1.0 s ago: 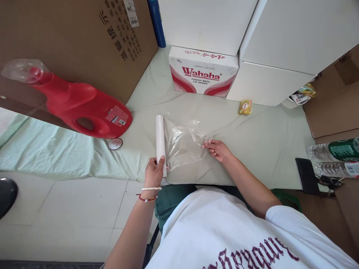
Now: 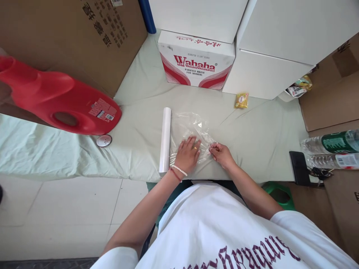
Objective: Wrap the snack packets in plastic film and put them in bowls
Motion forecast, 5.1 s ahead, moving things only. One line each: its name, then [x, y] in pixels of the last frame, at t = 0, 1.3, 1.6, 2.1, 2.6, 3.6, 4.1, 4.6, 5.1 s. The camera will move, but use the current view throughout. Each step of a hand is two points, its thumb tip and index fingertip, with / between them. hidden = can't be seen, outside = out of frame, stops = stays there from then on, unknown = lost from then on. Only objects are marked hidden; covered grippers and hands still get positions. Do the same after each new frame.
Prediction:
right hand: [208, 148]/[210, 148] [214, 153]/[213, 154] [211, 145]/[212, 146] [205, 148]/[209, 146] [205, 146]/[210, 143] [203, 149]/[206, 150] [207, 148]/[210, 150] [209, 151]/[209, 147] [210, 146]/[206, 146]

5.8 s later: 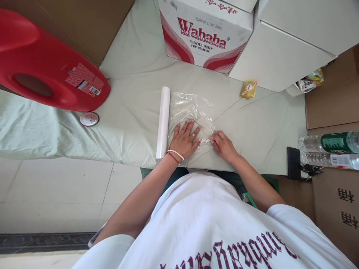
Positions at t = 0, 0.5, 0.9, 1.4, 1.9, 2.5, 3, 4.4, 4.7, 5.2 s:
roll of clear plastic film: [163, 123] [163, 123] [163, 123] [163, 123] [163, 123] [155, 122] [151, 123] [151, 130] [155, 127] [150, 126]
left hand: [200, 140]/[200, 127] [200, 139]/[200, 127] [202, 143]/[201, 128] [202, 143]/[201, 128] [195, 138]/[195, 124] [169, 125]/[168, 117] [159, 126]/[150, 114] [148, 146]/[144, 139] [148, 134]/[141, 126] [146, 125]/[138, 121]
right hand: [212, 140]/[210, 142] [219, 146]/[217, 146] [219, 146]/[218, 147] [210, 143]/[216, 135] [211, 150]/[216, 149] [219, 153]/[225, 156] [225, 123]/[227, 130] unknown

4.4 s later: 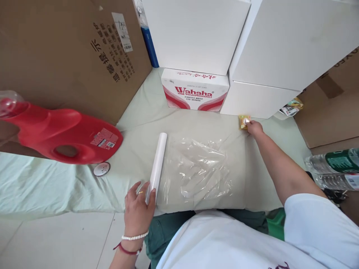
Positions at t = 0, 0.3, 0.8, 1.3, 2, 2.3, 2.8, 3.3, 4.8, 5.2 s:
roll of clear plastic film: [156, 169] [160, 165] [156, 165] [155, 161] [156, 162] [157, 163] [157, 163] [157, 161] [155, 162] [153, 167]
left hand: [153, 189]/[149, 182] [153, 177]/[147, 170] [151, 167]/[145, 163] [160, 164]/[156, 157] [182, 160]/[176, 149] [183, 157]/[176, 147] [184, 157]/[177, 146] [162, 157]/[155, 147] [161, 156]/[153, 152] [158, 164]/[151, 161]

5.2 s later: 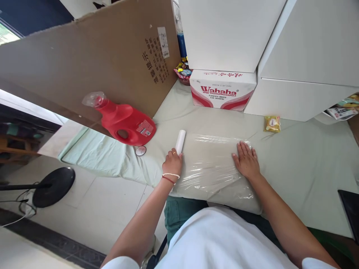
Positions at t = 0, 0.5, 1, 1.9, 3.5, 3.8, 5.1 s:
roll of clear plastic film: [176, 155] [165, 156] [165, 161] stops
pink translucent plastic bowl: [184, 77] [184, 77] [184, 77] [181, 97] [235, 115] [275, 153] [305, 148]
pile of colorful snack packets: [183, 68] [183, 68] [183, 68] [179, 91] [231, 118] [228, 123] [228, 123]
small blue snack packet: hidden [180, 78] [180, 78] [177, 98] [181, 94] stops
narrow yellow snack packet: hidden hidden hidden hidden [180, 101] [180, 101] [168, 98]
left hand: [180, 154]/[175, 150] [171, 153]/[165, 150] [175, 115]/[174, 111] [181, 110]/[181, 110] [217, 124]/[217, 126] [244, 146]/[244, 151] [177, 100]/[168, 95]
right hand: [235, 155]/[238, 144] [237, 155]/[237, 146] [275, 164]/[277, 155] [278, 163]/[274, 162] [284, 159]/[276, 160] [313, 186]/[304, 168] unknown

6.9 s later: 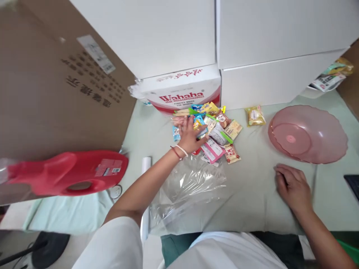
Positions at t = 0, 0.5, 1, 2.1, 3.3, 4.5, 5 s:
small blue snack packet: [198, 122] [193, 131] stops
narrow yellow snack packet: [167, 128] [183, 140] stops
white paper cup: [145, 99] [143, 98] [146, 108] [236, 202] [262, 225] outside outside
crumpled white plastic wad: [137, 90] [135, 88] [136, 100] [253, 208] [274, 117] [244, 113] [244, 113]
left hand: [205, 136]/[202, 126] [141, 106]/[140, 98] [143, 113]/[145, 113] [233, 217]/[245, 215] [240, 221]/[248, 215] [256, 227]/[261, 216] [191, 236]/[196, 230]

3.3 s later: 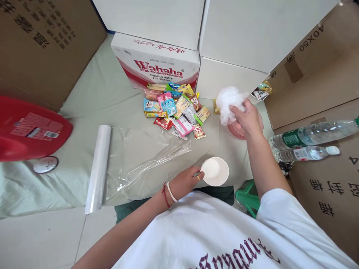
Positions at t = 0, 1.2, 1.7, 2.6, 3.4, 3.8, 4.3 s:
roll of clear plastic film: [99, 169] [99, 169] [99, 169] [101, 163] [95, 167] [102, 163] [106, 165]
white paper cup: [215, 171] [267, 136] [280, 65] [269, 74] stops
crumpled white plastic wad: [231, 103] [212, 101] stops
left hand: [200, 176]/[206, 173] [210, 174]/[215, 166] [157, 191]/[162, 187] [107, 169]/[101, 174] [108, 170]/[103, 173] [108, 171]/[102, 171] [109, 180]/[104, 179]
right hand: [230, 104]/[234, 100] [268, 152]/[264, 149] [275, 72]/[280, 76] [195, 153]/[196, 154] [197, 159]/[196, 158] [205, 163]/[201, 162] [199, 192]/[190, 181]

